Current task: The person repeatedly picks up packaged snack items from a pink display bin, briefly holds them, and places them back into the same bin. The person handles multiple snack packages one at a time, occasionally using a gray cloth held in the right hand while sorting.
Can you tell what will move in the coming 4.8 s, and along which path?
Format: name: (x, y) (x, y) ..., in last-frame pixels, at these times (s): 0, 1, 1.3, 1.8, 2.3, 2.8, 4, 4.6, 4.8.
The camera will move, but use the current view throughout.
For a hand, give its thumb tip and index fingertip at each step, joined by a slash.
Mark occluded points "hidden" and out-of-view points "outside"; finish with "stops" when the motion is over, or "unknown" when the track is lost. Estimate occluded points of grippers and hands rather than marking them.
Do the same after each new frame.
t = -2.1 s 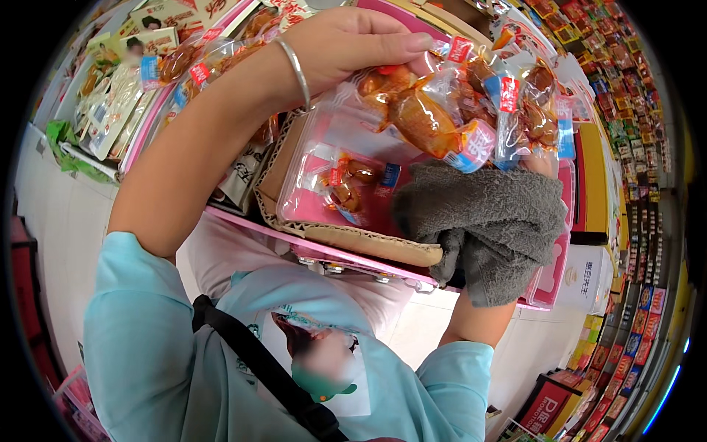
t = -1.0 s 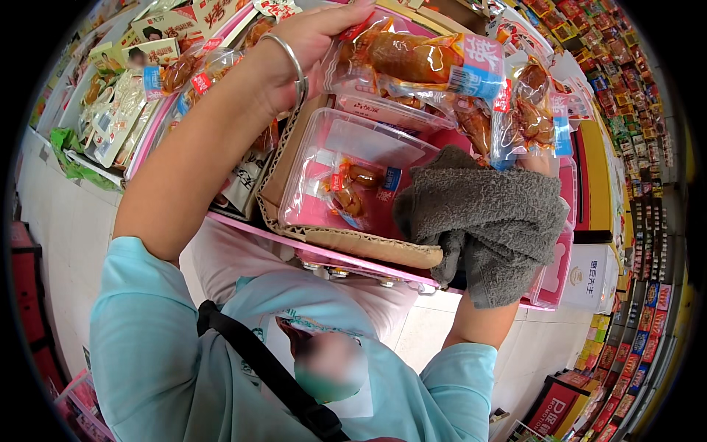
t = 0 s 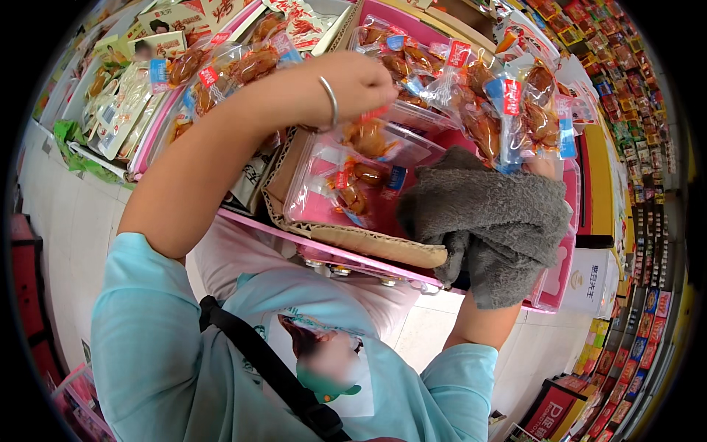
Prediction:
gray cloth: (488, 221) (534, 231) (519, 225) (513, 220) (512, 214) (518, 217) stops
clear packet of brown meat: (368, 135) (350, 199) (350, 199) hidden hidden hidden hidden hidden hidden
bunch of clear snack packets: (510, 108) (406, 128) hidden hidden hidden hidden hidden hidden hidden
clear packets of brown meat: hidden hidden hidden hidden (280, 66) (282, 48) (386, 94) (411, 206) (407, 200)
left hand: (393, 97)/(376, 99) (385, 127)/(417, 108) (409, 160)/(436, 156) (368, 227)/(397, 223) (294, 28)/(291, 3) (277, 78)/(261, 37) (385, 116)/(364, 76) (386, 226)/(398, 209) (377, 227)/(383, 207)
right hand: (489, 147)/(490, 126) (631, 161)/(620, 165) (585, 163)/(577, 164) (576, 153)/(567, 154) (571, 148)/(562, 150) (577, 155)/(568, 156) (574, 152)/(564, 152) stops

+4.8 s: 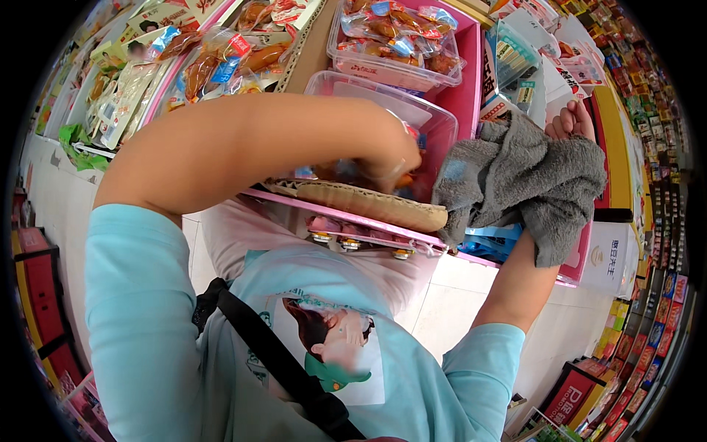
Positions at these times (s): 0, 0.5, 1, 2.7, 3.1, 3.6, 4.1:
clear packets of brown meat: (407, 160) (395, 139) (380, 143) (380, 143) (380, 143) hidden hidden
clear packets of brown meat: (210, 66) (210, 66) (210, 66) (227, 51) (299, 26) (375, 141) (375, 141)
clear packet of brown meat: (175, 44) (175, 44) (175, 44) (175, 44) (175, 44) (175, 44) (257, 8)
left hand: (377, 190)/(384, 172) (390, 150)/(385, 127) (365, 96)/(384, 63) (240, 47)/(245, 5) outside (204, 109)/(207, 77) (222, 11)/outside

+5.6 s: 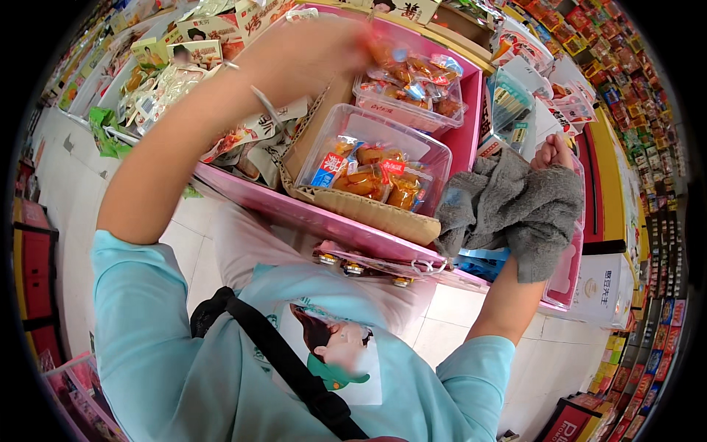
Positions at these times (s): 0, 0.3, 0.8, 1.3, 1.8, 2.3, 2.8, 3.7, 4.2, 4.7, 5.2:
gray cloth: (514, 208) (511, 205) (509, 204) (515, 219) (517, 242) (524, 252) (519, 246) (517, 250) (521, 248) (512, 233) (509, 242)
clear plastic tub: (373, 164) (373, 164) (373, 164) (373, 164) (373, 164) (373, 164) (394, 103) (396, 96) (410, 86) (409, 78) (408, 70)
labeled clear tub of squid snacks: (411, 86) (411, 86) (420, 82) (526, 107) (552, 168) (530, 137) (522, 123) (523, 134) (523, 133) (432, 100) (401, 140)
clear packet of brown meat: (381, 53) (405, 73) hidden hidden hidden hidden hidden hidden hidden hidden hidden
left hand: (361, 68)/(353, 48) (388, 105)/(383, 92) (406, 100)/(411, 91) (501, 92)/(502, 84) (557, 143)/(570, 136) (399, 93)/(405, 76) (390, 59)/(392, 49) (404, 123)/(410, 121) (462, 66)/(452, 73) (363, 69)/(364, 74) (346, 143)/(354, 124)
right hand: (559, 136)/(549, 140) (556, 131)/(546, 136) (553, 129)/(541, 133) (588, 140)/(567, 120) (612, 199)/(600, 187) (604, 193)/(593, 181) (599, 197)/(590, 184) (600, 198)/(590, 184) (602, 192)/(591, 177) (576, 152)/(571, 119) (567, 144)/(554, 126)

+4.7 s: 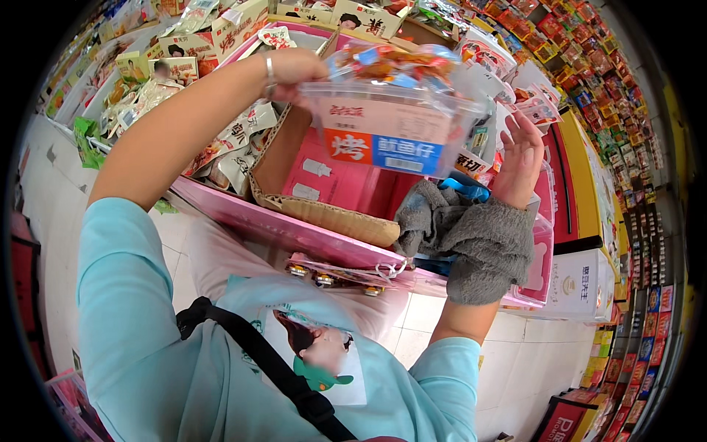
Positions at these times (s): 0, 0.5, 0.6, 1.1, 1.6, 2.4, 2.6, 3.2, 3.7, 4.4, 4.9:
gray cloth: (473, 232) (471, 241) (470, 242) (470, 239) (483, 248) (413, 196) (406, 200) (395, 195) stops
labeled clear tub of squid snacks: (389, 110) (360, 150) (357, 149) (357, 155) (315, 145) stops
white chicken feet pouch: hidden hidden hidden hidden (223, 134) (244, 119) (241, 69) (354, 54) (333, 46) (344, 54) (347, 57)
left hand: (327, 85)/(328, 90) (312, 155)/(319, 137) (307, 175)/(311, 161) (356, 184)/(352, 173) (504, 221)/(497, 187) (252, 127)/(245, 113) (261, 50)/(272, 59) (354, 66)/(373, 65) (357, 65)/(351, 48) (340, 56)/(353, 60) (340, 58)/(348, 64)
right hand: (531, 148)/(527, 119) (523, 142)/(511, 127) (517, 141)/(506, 129) (500, 137)/(489, 136) (503, 135)/(488, 133) (455, 109)/(416, 98) (426, 98)/(375, 100) (356, 120)/(346, 111) (378, 104)/(349, 104) (350, 127)/(345, 114) (352, 128)/(345, 117)

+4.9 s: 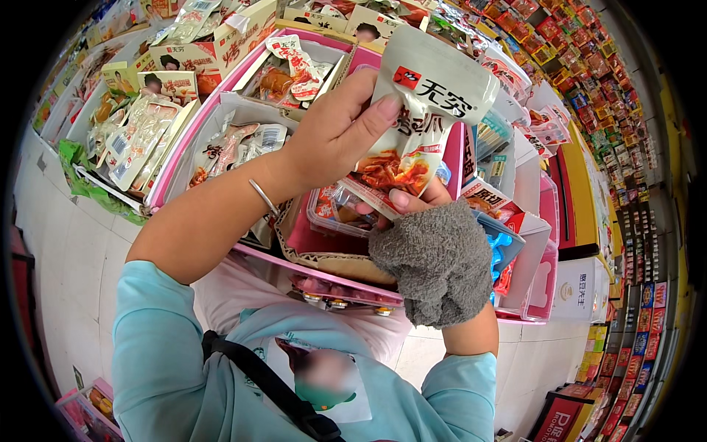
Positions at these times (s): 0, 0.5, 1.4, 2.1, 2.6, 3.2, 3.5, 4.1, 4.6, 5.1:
white chicken feet pouch: (420, 122) (420, 121) (415, 121) (291, 99) (290, 105) (283, 108) (289, 110) (372, 127) (353, 172) (353, 172)
white chicken feet pouch: hidden hidden hidden hidden hidden hidden hidden hidden (272, 156) (254, 141)
left hand: (393, 105)/(394, 107) (393, 104)/(396, 105) (392, 104)/(395, 102) (349, 69)/(352, 86) (354, 85)/(350, 107) (345, 79)/(337, 108) (349, 85)/(328, 114) (372, 88)/(373, 97) (276, 188)/(265, 165) (245, 118)/(251, 108)
right hand: (398, 186)/(382, 163) (395, 189)/(382, 167) (396, 190)/(383, 162) (415, 192)/(381, 176) (416, 191)/(382, 185) (416, 197)/(383, 186) (415, 197)/(384, 180) (421, 198)/(391, 212) (418, 188)/(390, 204) (419, 188)/(392, 182)

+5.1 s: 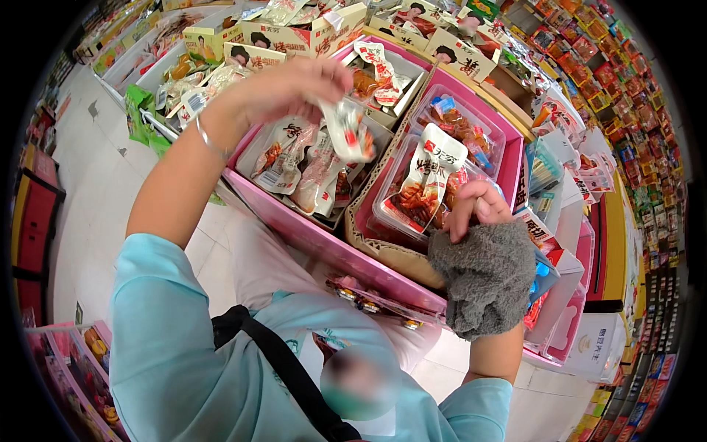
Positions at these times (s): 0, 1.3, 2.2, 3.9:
white chicken feet pouch: (347, 127) (478, 136) (495, 136) (431, 188)
left hand: (345, 104)/(349, 98) (451, 55)/(476, 81) (506, 143)/(498, 108) (457, 159)/(453, 137)
right hand: (484, 202)/(461, 192) (476, 195)/(468, 172) (515, 185)/(472, 177) (513, 175)/(511, 164)

